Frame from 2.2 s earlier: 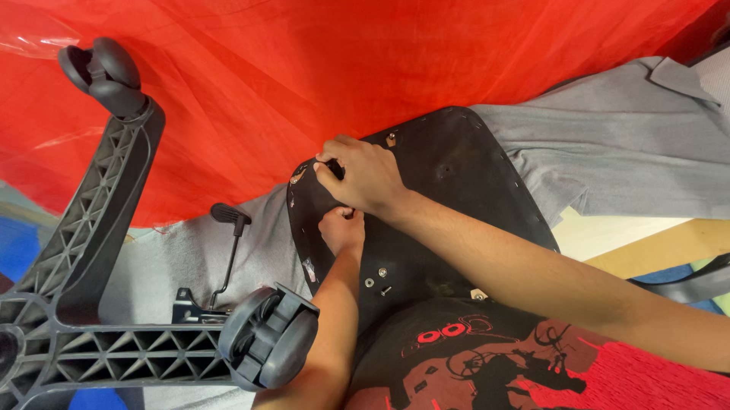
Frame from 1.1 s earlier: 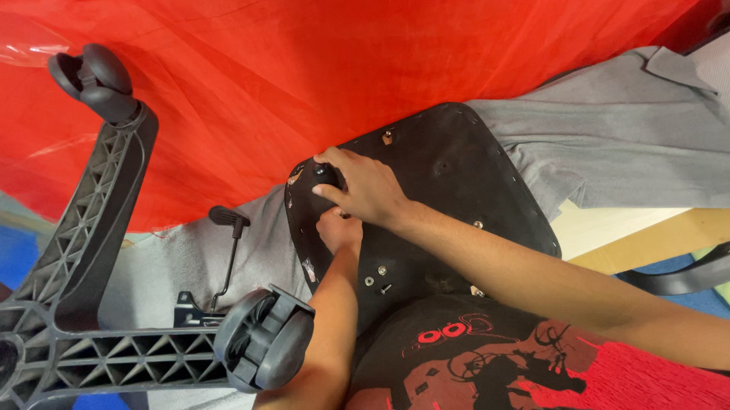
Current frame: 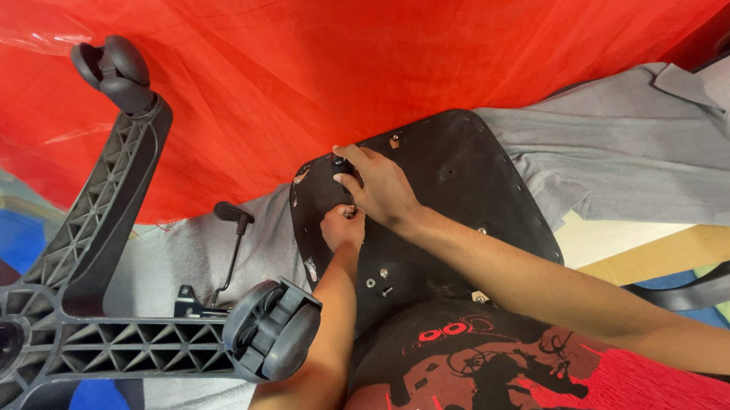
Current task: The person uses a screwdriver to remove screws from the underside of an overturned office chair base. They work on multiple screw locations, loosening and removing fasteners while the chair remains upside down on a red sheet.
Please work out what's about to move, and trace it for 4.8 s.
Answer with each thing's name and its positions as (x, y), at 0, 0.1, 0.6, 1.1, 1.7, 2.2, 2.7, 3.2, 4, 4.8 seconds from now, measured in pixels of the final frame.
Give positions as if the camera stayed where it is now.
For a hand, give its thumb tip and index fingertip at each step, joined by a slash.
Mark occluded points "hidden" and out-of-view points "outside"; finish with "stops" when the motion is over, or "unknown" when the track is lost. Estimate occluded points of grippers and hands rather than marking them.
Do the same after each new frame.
right hand: (338, 178)/(337, 150) (337, 177)/(335, 150) (335, 181)/(334, 153) (334, 179)/(329, 153) (329, 179)/(329, 145) (327, 164)/(328, 153) (332, 169)/(334, 163) (342, 166)/(354, 157) (336, 169)/(340, 161) (330, 177)/(337, 166)

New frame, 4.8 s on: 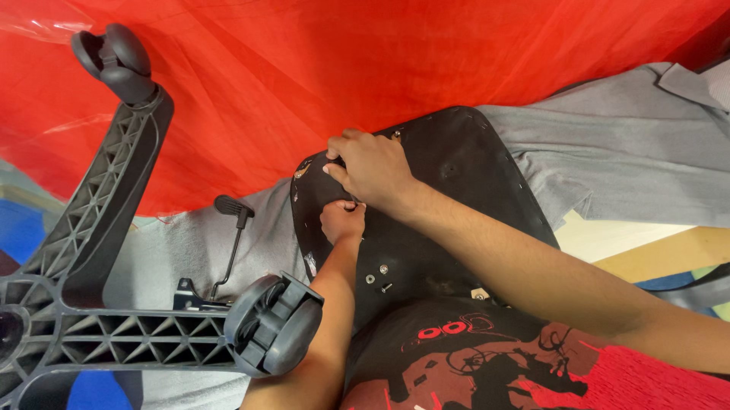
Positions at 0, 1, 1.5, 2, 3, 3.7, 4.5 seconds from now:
right hand: (329, 170)/(337, 159) (324, 171)/(329, 160) (335, 158)/(333, 149) (330, 163)/(336, 151) (343, 150)/(356, 140) (328, 167)/(345, 151) (343, 169)/(347, 143)

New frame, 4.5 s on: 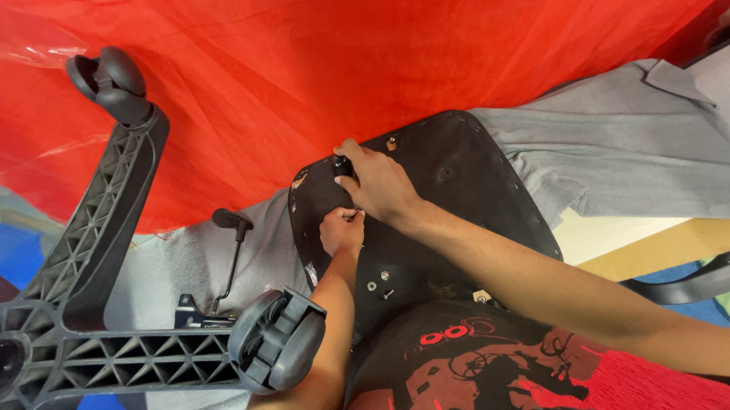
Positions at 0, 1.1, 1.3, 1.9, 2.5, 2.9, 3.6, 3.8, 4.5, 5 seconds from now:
right hand: (338, 178)/(342, 152) (325, 175)/(324, 159) (324, 175)/(324, 162) (321, 181)/(325, 164) (331, 166)/(332, 151) (323, 179)/(323, 168) (326, 173)/(329, 161) (328, 177)/(341, 163) (320, 181)/(331, 165) (324, 179)/(332, 162)

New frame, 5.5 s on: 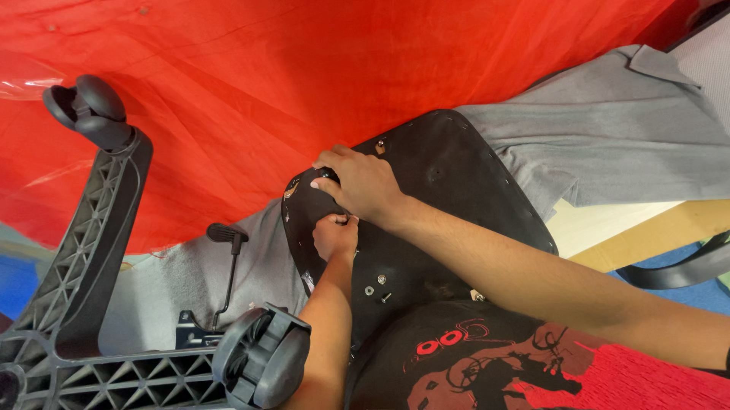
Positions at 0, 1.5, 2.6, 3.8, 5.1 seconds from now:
black-handled screwdriver: (334, 186) (332, 203) (320, 197) (291, 225) (314, 194)
right hand: (314, 184)/(321, 168) (328, 212)/(328, 195) (284, 222)/(265, 215) (268, 220)/(283, 223) (294, 192)/(297, 178)

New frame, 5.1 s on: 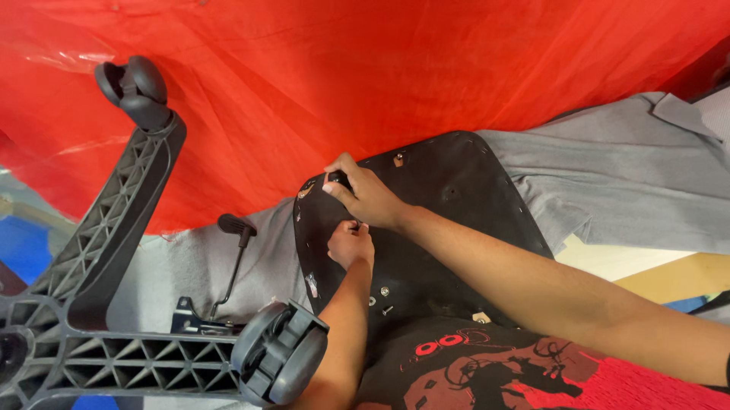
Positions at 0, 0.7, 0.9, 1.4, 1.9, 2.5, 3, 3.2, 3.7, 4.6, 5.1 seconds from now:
black-handled screwdriver: (344, 191) (349, 197) (350, 195) (349, 191) (349, 199) (342, 195) (357, 191) (360, 191) (362, 196) (358, 201) (355, 202)
right hand: (326, 186)/(329, 173) (331, 193)/(327, 178) (327, 194)/(334, 177) (330, 189)/(337, 175) (326, 180)/(335, 177) (326, 199)/(332, 167) (350, 183)/(354, 158) (354, 178)/(357, 156) (354, 186)/(356, 163) (352, 188)/(353, 174) (340, 193)/(351, 178)

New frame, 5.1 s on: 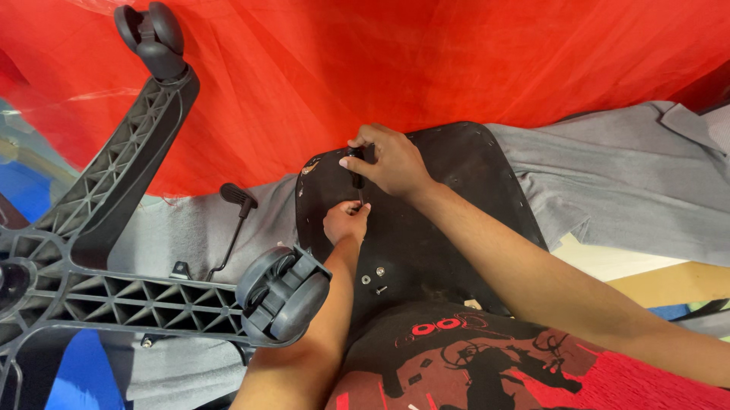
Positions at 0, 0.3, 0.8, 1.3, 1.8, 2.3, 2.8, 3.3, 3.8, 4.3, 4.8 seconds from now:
black-handled screwdriver: (357, 174) (360, 173) (357, 171) (358, 172) (357, 182) stops
right hand: (343, 163)/(355, 149) (346, 148)/(355, 146) (337, 147)/(349, 140) (342, 143)/(350, 141) (346, 176)/(355, 171) (361, 171)/(359, 176) (336, 185)/(349, 183) (343, 177)/(350, 171) (344, 172)/(348, 168) (348, 187)/(350, 179) (332, 167)/(346, 166)

